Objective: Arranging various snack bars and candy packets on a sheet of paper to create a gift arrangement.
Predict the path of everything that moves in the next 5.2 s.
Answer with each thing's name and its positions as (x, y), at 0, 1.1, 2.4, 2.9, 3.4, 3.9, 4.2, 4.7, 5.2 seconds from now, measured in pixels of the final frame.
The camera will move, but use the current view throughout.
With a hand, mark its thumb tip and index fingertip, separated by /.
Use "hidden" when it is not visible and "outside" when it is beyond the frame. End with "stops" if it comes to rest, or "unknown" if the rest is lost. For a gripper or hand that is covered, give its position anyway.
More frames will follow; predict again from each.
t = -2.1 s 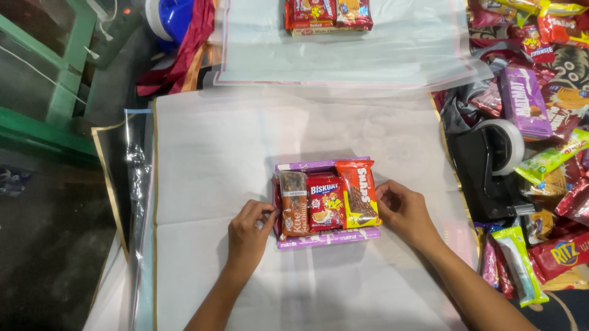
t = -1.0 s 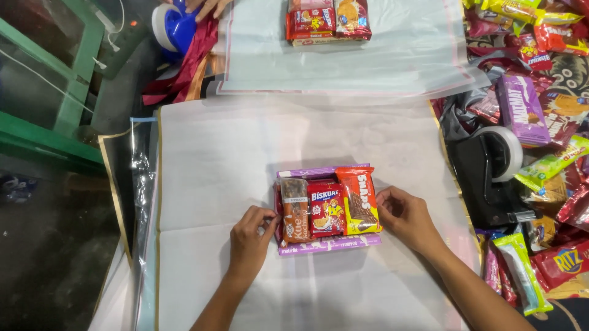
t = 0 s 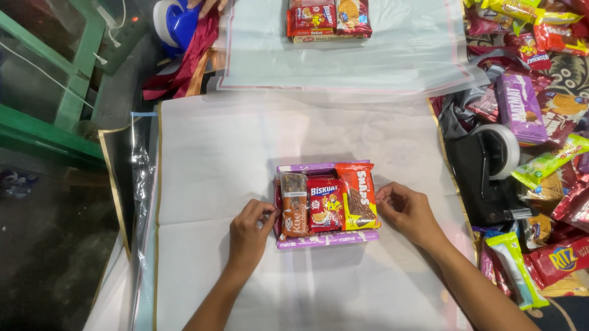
left hand: (275, 216)/(272, 214) (276, 215)/(273, 213) (272, 213)/(272, 207) (275, 215)/(273, 204) (275, 215)/(273, 205) (276, 215)/(273, 208) (273, 213)/(273, 203) (298, 247)/(293, 225) (304, 250)/(299, 218)
right hand: (377, 202)/(377, 204) (378, 201)/(377, 202) (376, 198)/(373, 201) (376, 202)/(374, 195) (378, 201)/(374, 195) (377, 202)/(371, 196) (378, 200)/(373, 195) (380, 206)/(379, 193) (362, 249)/(351, 217)

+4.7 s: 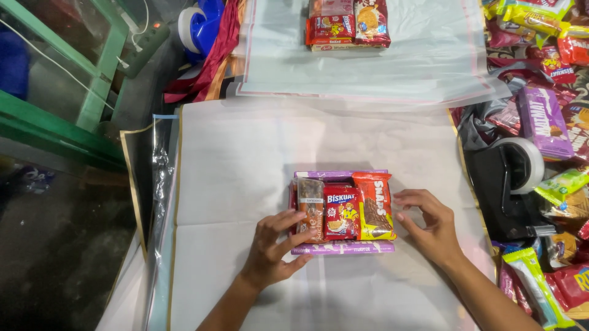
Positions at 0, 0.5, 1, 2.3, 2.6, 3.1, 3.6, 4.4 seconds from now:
left hand: (312, 253)/(309, 231) (319, 256)/(315, 224) (318, 251)/(315, 222) (319, 249)/(324, 239) (319, 249)/(323, 238) (317, 247)/(327, 241) (324, 249)/(343, 244) (319, 246)/(342, 244)
right hand: (397, 215)/(397, 202) (377, 258)/(367, 225) (378, 248)/(366, 221) (377, 250)/(367, 220) (378, 249)/(367, 220) (380, 249)/(367, 220) (366, 201)/(361, 192) (330, 176)/(333, 177)

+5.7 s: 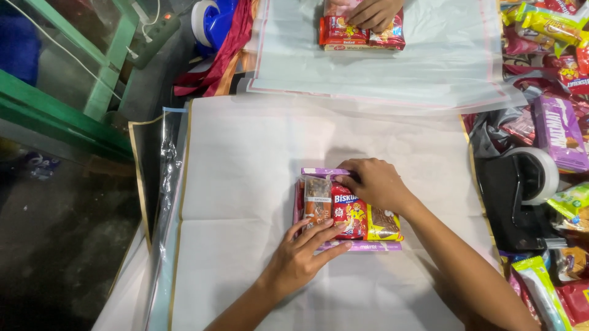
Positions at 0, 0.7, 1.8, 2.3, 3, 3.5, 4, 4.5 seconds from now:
left hand: (325, 243)/(349, 244) (333, 247)/(346, 245) (319, 237)/(317, 211) (312, 234)/(308, 206) (281, 235)/(281, 207) (279, 232)/(291, 207) (308, 240)/(293, 199) (309, 235)/(304, 233)
right hand: (337, 177)/(339, 176) (334, 178)/(337, 178) (333, 211)/(332, 176) (349, 214)/(346, 184) (413, 214)/(410, 189) (407, 212)/(412, 185) (392, 236)/(395, 195) (385, 247)/(397, 188)

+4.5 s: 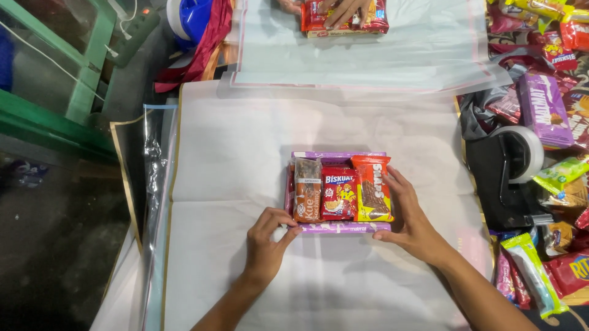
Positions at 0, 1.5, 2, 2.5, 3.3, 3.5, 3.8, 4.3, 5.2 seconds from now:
piece of clear tape: hidden hidden hidden hidden hidden hidden hidden (542, 197) (543, 223)
left hand: (299, 228)/(294, 226) (301, 234)/(285, 227) (301, 235)/(287, 227) (314, 241)/(330, 234) (314, 245)/(330, 234) (314, 245)/(331, 234) (314, 243)/(331, 233) (312, 242)/(326, 231) (311, 244)/(324, 231)
right hand: (375, 235)/(384, 177) (368, 234)/(377, 181) (374, 233)/(377, 182) (372, 229)/(377, 181) (373, 230)/(377, 182) (381, 225)/(388, 175) (473, 209)/(467, 194) (546, 203)/(543, 208) (548, 225)/(542, 233)

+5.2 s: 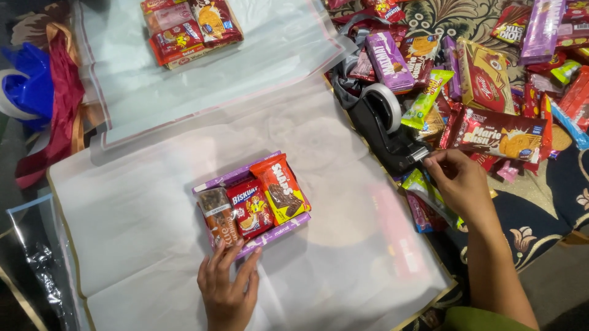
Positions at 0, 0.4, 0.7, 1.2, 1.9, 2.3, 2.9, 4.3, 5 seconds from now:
piece of clear tape: (424, 159) (429, 158) (431, 157) (273, 279) (251, 250) (252, 254) (250, 248) (252, 260) (242, 267)
left hand: (252, 267)/(255, 252) (252, 267)/(255, 251) (251, 267)/(257, 251) (243, 266)/(254, 251) (237, 267)/(251, 252) (235, 267)/(245, 251) (237, 261)/(228, 246) stops
right hand: (427, 159)/(428, 167) (428, 164)/(429, 166) (434, 158)/(431, 162) (278, 275)/(270, 278) (261, 247)/(256, 241) (262, 257)/(258, 249) (259, 249)/(254, 243) (261, 261)/(259, 259) (255, 273)/(245, 267)

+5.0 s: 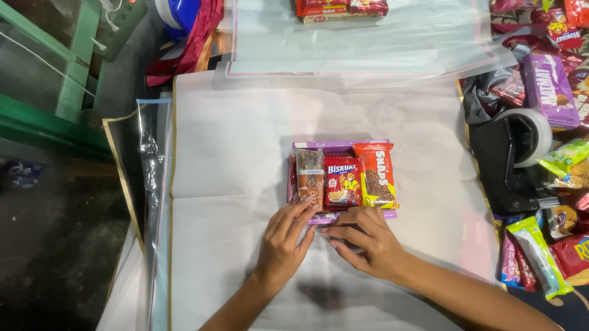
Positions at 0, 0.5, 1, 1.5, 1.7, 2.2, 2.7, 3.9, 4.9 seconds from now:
piece of clear tape: (322, 231) (319, 218) (320, 214) hidden hidden hidden hidden hidden hidden
left hand: (314, 223)/(315, 207) (314, 223)/(315, 207) (318, 221)/(315, 206) (317, 222)/(312, 213) (317, 222)/(313, 214) (317, 221)/(314, 215) (318, 221)/(313, 217) (310, 230)/(297, 209) (301, 229)/(288, 218)
right hand: (333, 242)/(326, 232) (333, 235)/(321, 220) (333, 232)/(322, 214) (329, 233)/(322, 208) (327, 232)/(323, 204) (334, 235)/(325, 208) (326, 236)/(320, 206) (353, 228)/(329, 220) (377, 225)/(354, 177)

